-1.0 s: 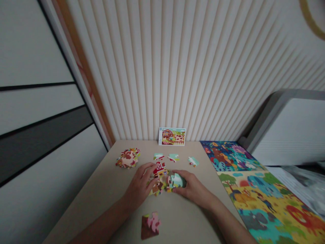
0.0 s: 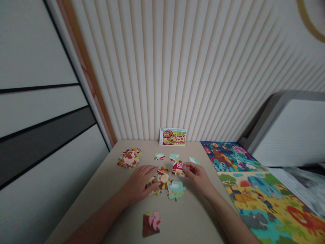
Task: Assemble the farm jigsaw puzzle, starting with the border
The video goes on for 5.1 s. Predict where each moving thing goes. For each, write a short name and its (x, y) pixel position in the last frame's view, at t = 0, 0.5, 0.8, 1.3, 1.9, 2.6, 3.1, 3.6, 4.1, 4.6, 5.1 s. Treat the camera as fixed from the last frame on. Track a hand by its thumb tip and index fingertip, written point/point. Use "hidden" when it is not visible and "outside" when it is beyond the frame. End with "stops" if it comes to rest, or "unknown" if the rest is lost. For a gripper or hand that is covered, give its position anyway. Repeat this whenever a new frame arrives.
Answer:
red barn window puzzle piece: (178, 167) (159, 162) (158, 162) (159, 159) stops
bunch of puzzle pieces with mint sky piece on top: (176, 189) (176, 189) (176, 189) (176, 189) (176, 189) (176, 186) (170, 179) (179, 169) (169, 178) (175, 175) (167, 189)
bunch of brown and green puzzle pieces: (159, 182) (159, 182) (159, 182) (159, 182) (159, 182) (154, 185) (143, 165) (144, 164) (145, 167) (150, 180) (147, 175)
left hand: (156, 183)/(159, 170) (151, 166)/(155, 161) (153, 171)/(158, 167) (155, 170)/(159, 165) (157, 172)/(159, 162) (159, 196)/(159, 180) (149, 166)/(145, 163) (147, 164)/(145, 161) (148, 166)/(146, 162) (156, 179)/(159, 167) (150, 165)/(149, 164)
right hand: (183, 168)/(180, 167) (161, 162)/(160, 163) (162, 164)/(160, 161) (161, 162)/(162, 162) (179, 168)/(175, 161) (176, 196)/(173, 183) (166, 187)/(167, 172) (175, 171)/(176, 165) (165, 183)/(166, 171) (170, 176)/(172, 174) (164, 181)/(162, 170)

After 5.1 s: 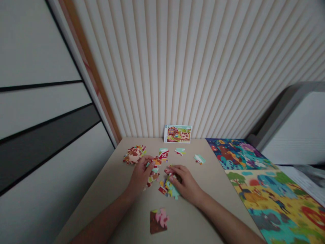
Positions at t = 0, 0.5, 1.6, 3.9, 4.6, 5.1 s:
bunch of brown and green puzzle pieces: (153, 173) (149, 180) (149, 180) (149, 180) hidden hidden
barn roof peak puzzle piece: (169, 171) (172, 173) (170, 152) stops
left hand: (156, 163)/(155, 162) (169, 179)/(167, 163) (160, 167)/(163, 159) (155, 168)/(157, 167) (165, 185)/(172, 177) (164, 183)/(170, 177)
right hand: (170, 179)/(168, 168) (175, 171)/(173, 162) (171, 152)/(175, 148) outside (188, 167)/(187, 157) (202, 159)/(196, 153)

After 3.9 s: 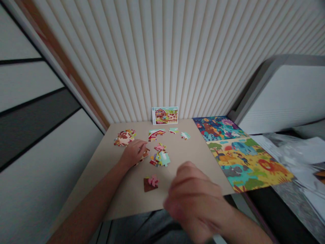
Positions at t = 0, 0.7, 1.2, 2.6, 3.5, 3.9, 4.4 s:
bunch of puzzle pieces with mint sky piece on top: (162, 158) (162, 158) (162, 158) (164, 153) (161, 147) (160, 147) (164, 142)
bunch of brown and green puzzle pieces: (143, 155) hidden hidden (150, 157) (150, 148) (150, 147) (145, 144)
left hand: (145, 146)/(147, 145) (154, 158)/(160, 151) (153, 157)/(159, 152) (153, 167)/(156, 156) (154, 150)/(154, 145) (153, 148)/(153, 144) (146, 143)/(144, 138)
right hand: (158, 198)/(148, 192) (175, 142)/(173, 134) (187, 135)/(182, 131) (163, 161)/(161, 151) (164, 141)/(161, 148) (163, 143)/(161, 148) (166, 139)/(165, 143)

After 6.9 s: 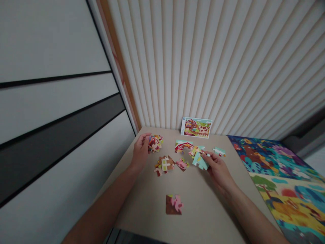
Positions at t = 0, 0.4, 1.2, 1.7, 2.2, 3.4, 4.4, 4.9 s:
bunch of puzzle pieces with mint sky piece on top: (199, 158) (196, 160) (189, 168) (186, 170) (190, 174) stops
brown and white fence corner puzzle piece: hidden hidden hidden hidden (179, 167) (186, 166) (241, 201) (246, 209)
left hand: (150, 136)/(151, 135) (166, 147)/(165, 145) (172, 159)/(175, 153) (170, 169)/(170, 162) (176, 159)/(171, 156) (182, 164)/(180, 167) (186, 173)/(184, 164) (187, 180)/(188, 165)
right hand: (202, 154)/(201, 152) (199, 156)/(197, 154) (191, 164)/(189, 160) (188, 168)/(185, 160) (184, 173)/(182, 160) (190, 165)/(193, 166) (248, 204)/(242, 191) (254, 207)/(252, 193)

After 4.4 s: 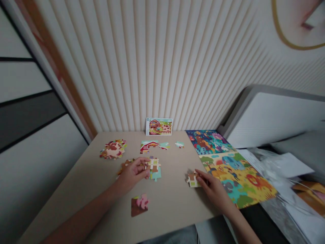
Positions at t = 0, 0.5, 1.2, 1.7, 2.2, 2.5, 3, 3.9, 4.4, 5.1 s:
brown and white fence corner puzzle piece: (193, 178) (197, 183) (200, 185) (200, 185) (200, 185) (200, 185) (204, 183) stops
white fence edge puzzle piece: (154, 164) (155, 169) (159, 177) (176, 187) (169, 189) (171, 187) (171, 187) (171, 187) (172, 189) (174, 192)
green and white fence puzzle piece: hidden hidden (130, 167) (130, 167) (130, 167) (130, 166) (157, 175) (194, 186) (190, 186) (189, 187)
left hand: (151, 170)/(150, 162) (152, 176)/(154, 163) (157, 188)/(156, 174) (155, 186)/(160, 181) (129, 165)/(126, 158) (132, 173)/(131, 161) (153, 182)/(158, 170) (193, 208)/(196, 195) (174, 211)/(178, 200) (177, 219)/(181, 202)
right hand: (198, 178)/(195, 171) (202, 179)/(201, 170) (175, 189)/(171, 176) (179, 180)/(173, 170) (175, 190)/(164, 192) (173, 187)/(162, 181) (203, 200)/(196, 192) (208, 192)/(200, 183) (195, 201)/(189, 192) (198, 202)/(191, 193)

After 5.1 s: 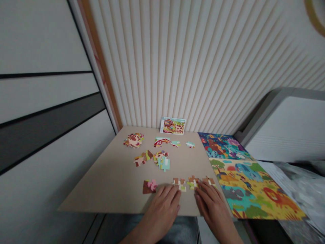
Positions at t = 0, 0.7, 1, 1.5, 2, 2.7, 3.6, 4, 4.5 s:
bunch of puzzle pieces with mint sky piece on top: (163, 161) (163, 161) (163, 161) (163, 161) (161, 163) (150, 164) stops
left hand: (179, 206)/(184, 194) (159, 145)/(162, 143) (158, 147)/(162, 145) (158, 146)/(160, 143) (150, 169)/(153, 155) (148, 169)/(153, 155) (162, 144)/(163, 143) (160, 145)/(163, 142) (160, 147)/(163, 142)
right hand: (201, 198)/(195, 189) (188, 151)/(187, 145) (185, 150)/(181, 144) (174, 151)/(174, 143) (163, 177)/(161, 161) (167, 198)/(164, 178) (176, 145)/(174, 141) (175, 145)/(173, 141) (174, 144)/(171, 142)

